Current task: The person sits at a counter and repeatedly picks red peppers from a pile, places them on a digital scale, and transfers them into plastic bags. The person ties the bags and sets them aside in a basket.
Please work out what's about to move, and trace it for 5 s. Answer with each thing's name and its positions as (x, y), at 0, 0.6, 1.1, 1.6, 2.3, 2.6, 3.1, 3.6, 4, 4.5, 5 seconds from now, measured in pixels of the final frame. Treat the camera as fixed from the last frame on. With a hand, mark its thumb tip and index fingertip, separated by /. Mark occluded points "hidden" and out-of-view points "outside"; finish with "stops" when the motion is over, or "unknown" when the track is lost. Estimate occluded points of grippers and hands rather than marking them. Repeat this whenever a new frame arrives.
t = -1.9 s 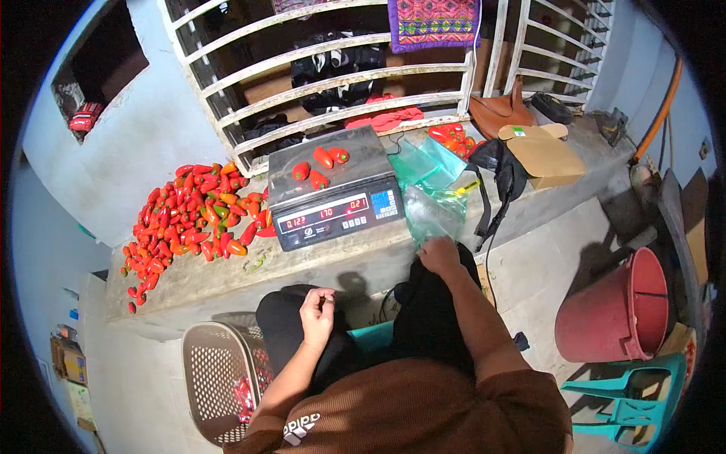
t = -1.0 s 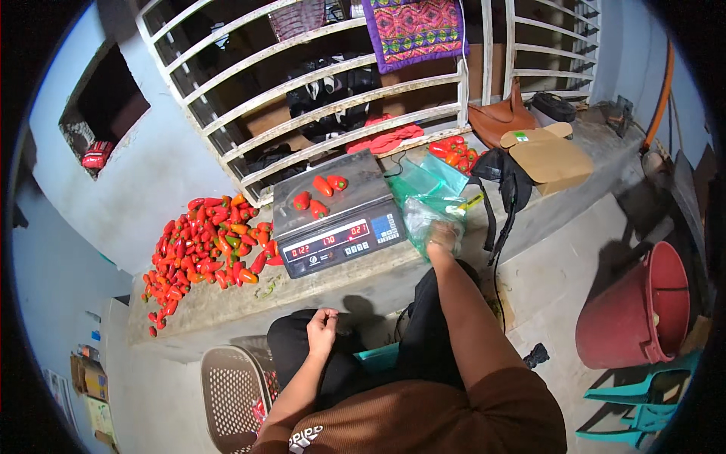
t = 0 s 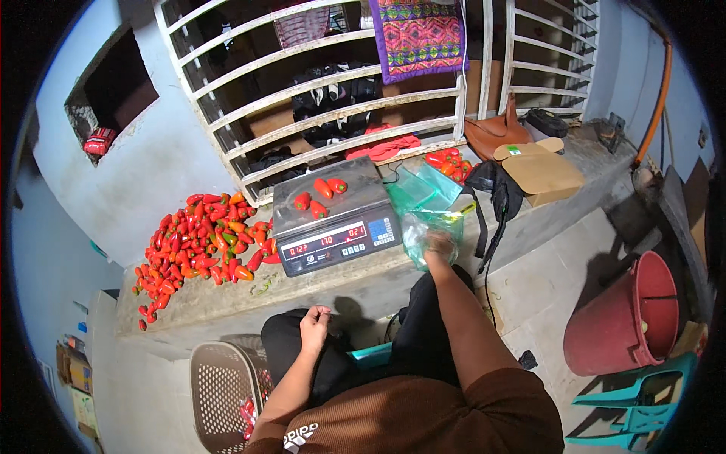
clear plastic bag: hidden hidden (430, 239) (423, 249) (359, 316) (347, 314) (333, 305) (326, 306) (310, 322) (318, 318) (335, 321)
clear plastic bag: hidden hidden hidden hidden hidden hidden (369, 295) (376, 274) (427, 211) (405, 191) hidden
left hand: (325, 312)/(327, 312) (325, 313)/(327, 313) (326, 314)/(328, 313) (326, 313)/(329, 313) (337, 314)/(337, 312) (313, 301)/(315, 304) (286, 304)/(284, 305) (287, 302)/(287, 306) (296, 303)/(296, 308) (308, 305)/(309, 305) (338, 313)/(339, 314)
right hand: (428, 236)/(431, 236) (429, 242)/(431, 241) (427, 240)/(427, 237) (412, 275)/(419, 274) (374, 291)/(367, 288) (373, 296)/(368, 294) (382, 277)/(378, 280) (396, 244)/(394, 247) (444, 166)/(439, 166) (401, 170)/(418, 166) (338, 322)/(330, 295)

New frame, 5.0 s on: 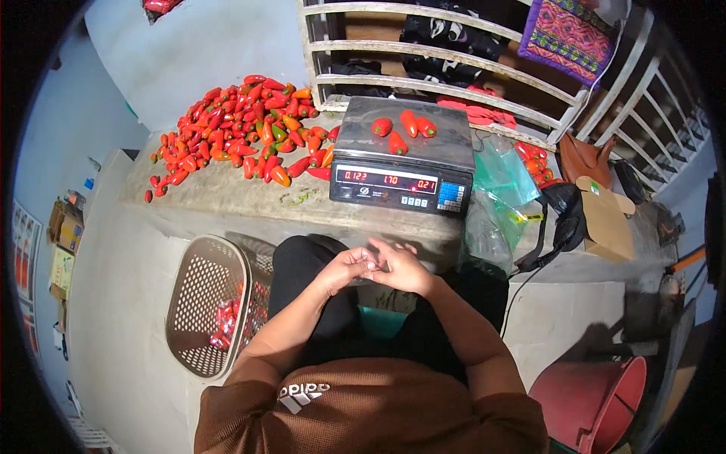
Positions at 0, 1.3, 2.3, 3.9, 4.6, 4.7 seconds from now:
clear plastic bag: (365, 270) (386, 273) (365, 262) (383, 266) (384, 279) (384, 278)
left hand: (373, 264)/(373, 264) (377, 265)/(374, 268) (355, 245)/(354, 246) (373, 261)/(375, 263) (375, 280)/(386, 269) (373, 279)/(385, 265)
right hand: (369, 274)/(372, 240) (389, 266)/(381, 272) (390, 254)/(380, 262) (404, 254)/(394, 240) (392, 277)/(394, 259) (394, 277)/(394, 258)

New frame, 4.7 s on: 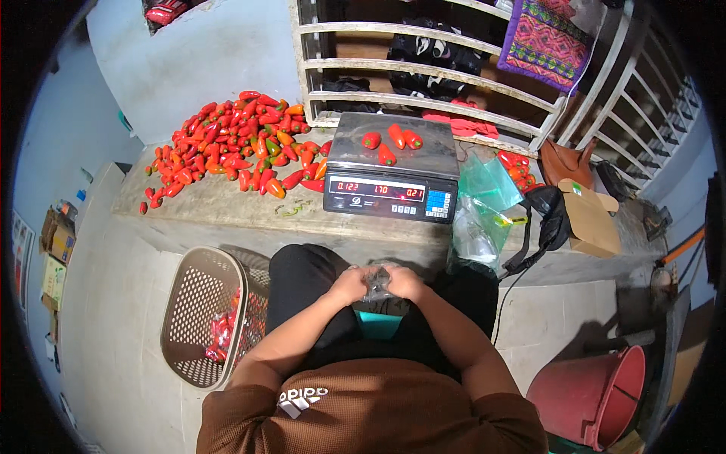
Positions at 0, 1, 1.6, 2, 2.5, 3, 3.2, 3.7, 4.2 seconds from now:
clear plastic bag: (377, 284) (376, 289) (382, 296) stops
left hand: (366, 285)/(376, 271) (373, 288)/(372, 269) (374, 299)/(378, 286) (376, 303)/(381, 290) stops
right hand: (386, 283)/(385, 265) (383, 296)/(378, 277) (387, 300)/(385, 286) stops

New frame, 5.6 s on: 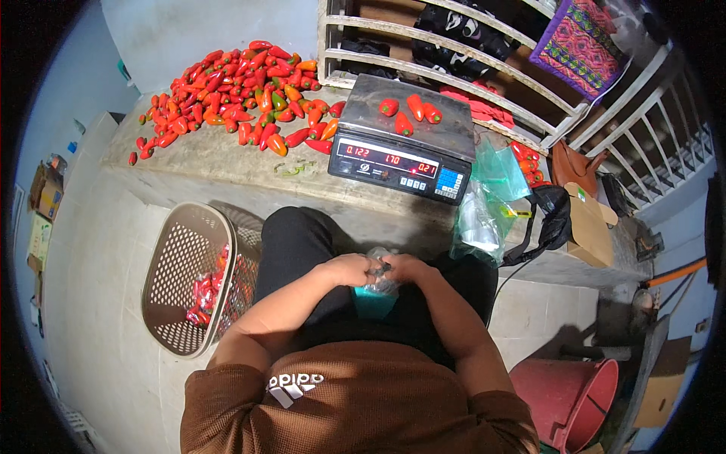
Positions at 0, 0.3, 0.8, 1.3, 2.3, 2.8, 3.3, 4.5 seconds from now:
clear plastic bag: (380, 274) (381, 274) (383, 274) (379, 241) (383, 233) (381, 222) (377, 244) (398, 233)
red pepper: (404, 125) (404, 125) (404, 125) (404, 125) (404, 125) (370, 145) (374, 221) (408, 122)
left hand: (378, 282)/(378, 268) (377, 282)/(377, 269) (376, 281)/(380, 267) (373, 247)/(373, 221) (362, 240)/(368, 219) (362, 233)/(363, 210) (362, 231)/(369, 209) (374, 240)/(378, 216)
right hand: (384, 278)/(383, 262) (385, 279)/(384, 263) (388, 279)/(386, 267) (386, 254)/(384, 234) (408, 174)/(414, 157) (374, 166)/(377, 145) (378, 233)/(376, 220) (471, 143)/(483, 142)

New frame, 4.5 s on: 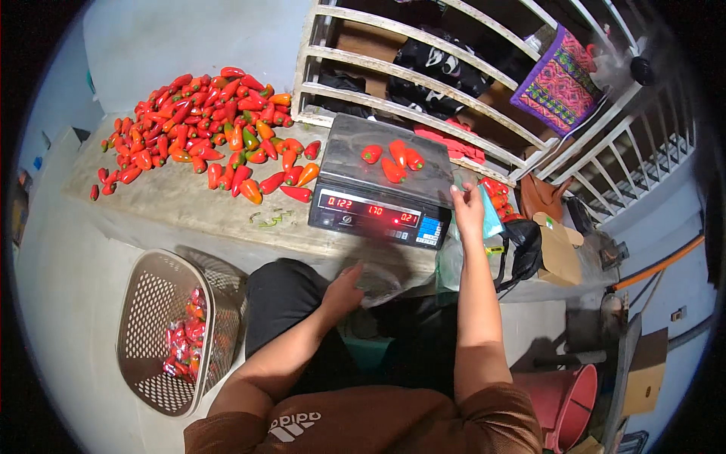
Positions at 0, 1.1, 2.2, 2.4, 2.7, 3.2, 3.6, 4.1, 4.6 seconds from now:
clear plastic bag: (380, 281) (387, 307) hidden hidden hidden hidden hidden hidden hidden
crimson pepper: (271, 184) (271, 184) (271, 184) (271, 184) (271, 184) (260, 199) stops
red-orange pepper: (307, 175) (307, 175) (307, 175) (307, 175) (298, 175) (282, 176) hidden hidden hidden
left hand: (357, 290)/(358, 264) (370, 307)/(380, 287) (394, 307)/(391, 295) (395, 309)/(391, 295) (397, 314)/(395, 293) (397, 323)/(400, 301) (398, 319)/(401, 295) (403, 315)/(406, 296) (402, 317)/(407, 299)
right hand: (451, 189)/(461, 186) (313, 217)/(312, 203) (285, 164)/(287, 158) (280, 173)/(281, 158) (275, 172)/(288, 152) (268, 208)/(280, 182) (263, 186)/(270, 163) (256, 175)/(251, 159) (266, 159)/(265, 150)

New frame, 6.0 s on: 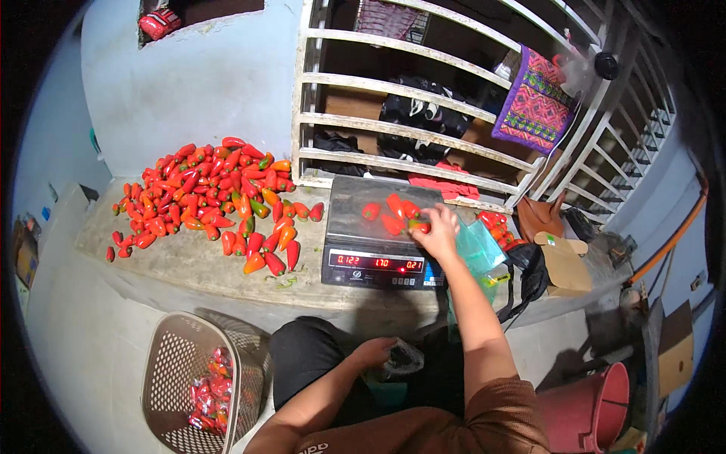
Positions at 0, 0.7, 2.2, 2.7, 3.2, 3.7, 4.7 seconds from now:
red pepper with green cap: (410, 210) (419, 208) (411, 210) (410, 203) (303, 244) (242, 256) hidden
dark red pointed pepper: (293, 254) (293, 254) (293, 254) (293, 254) (293, 254) (294, 248) (358, 221)
left hand: (383, 356)/(396, 339) (385, 353)/(397, 338) (386, 355)/(398, 338) (387, 356)/(399, 341) (391, 358)/(405, 339) (413, 350)/(415, 328) (394, 353)/(404, 339)
right hand: (413, 232)/(425, 215) (418, 218)/(430, 213) (448, 211)/(451, 205) (415, 205)/(420, 193) (309, 232)/(304, 233) (295, 256)/(302, 239) (339, 262)/(339, 241)

